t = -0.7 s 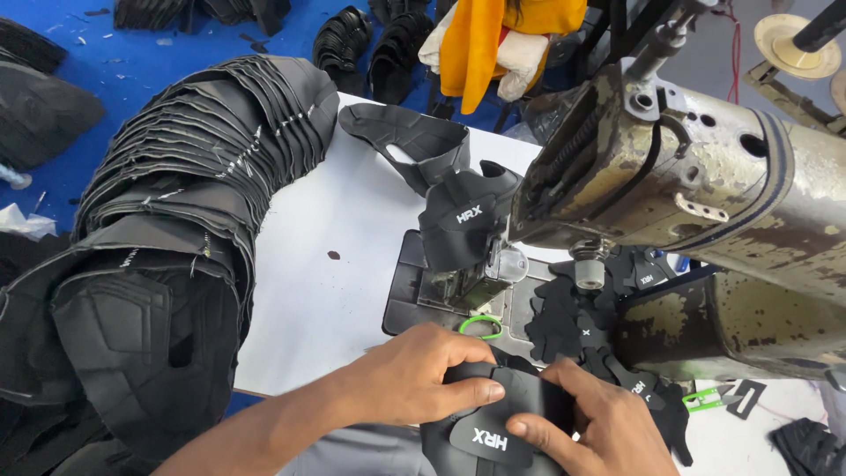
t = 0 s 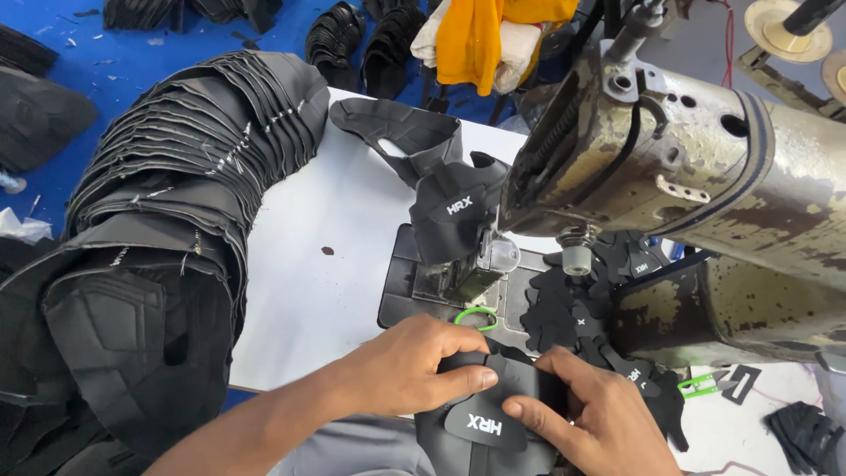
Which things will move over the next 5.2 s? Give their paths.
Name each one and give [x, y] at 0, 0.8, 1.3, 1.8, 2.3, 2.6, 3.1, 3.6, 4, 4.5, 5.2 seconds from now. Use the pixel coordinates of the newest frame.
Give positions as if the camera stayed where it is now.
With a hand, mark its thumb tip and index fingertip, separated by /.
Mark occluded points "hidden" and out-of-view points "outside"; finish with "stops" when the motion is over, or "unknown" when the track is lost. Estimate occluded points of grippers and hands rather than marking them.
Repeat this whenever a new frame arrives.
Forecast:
black shoe upper with HRX patch: [492, 414] [487, 328] [481, 300] [480, 287] [480, 281] [477, 273] [478, 270] [474, 277] [472, 275] [475, 274] [470, 253]
left hand: [489, 380]/[479, 375] [478, 292]/[464, 295] [474, 266]/[463, 280] [472, 257]/[463, 265] [470, 256]/[471, 254] [468, 248]/[470, 250] [449, 266]/[437, 228] [474, 275]/[457, 239] [470, 275]/[451, 236] [471, 275]/[456, 236] [466, 240]/[470, 209]
right hand: [508, 405]/[536, 370] [492, 314]/[532, 271] [486, 287]/[520, 251] [485, 276]/[502, 242] [489, 269]/[507, 236] [485, 260]/[501, 240] [497, 261]/[505, 243] [513, 279]/[498, 250] [519, 285]/[492, 265] [511, 283]/[497, 260] [486, 257]/[523, 262]

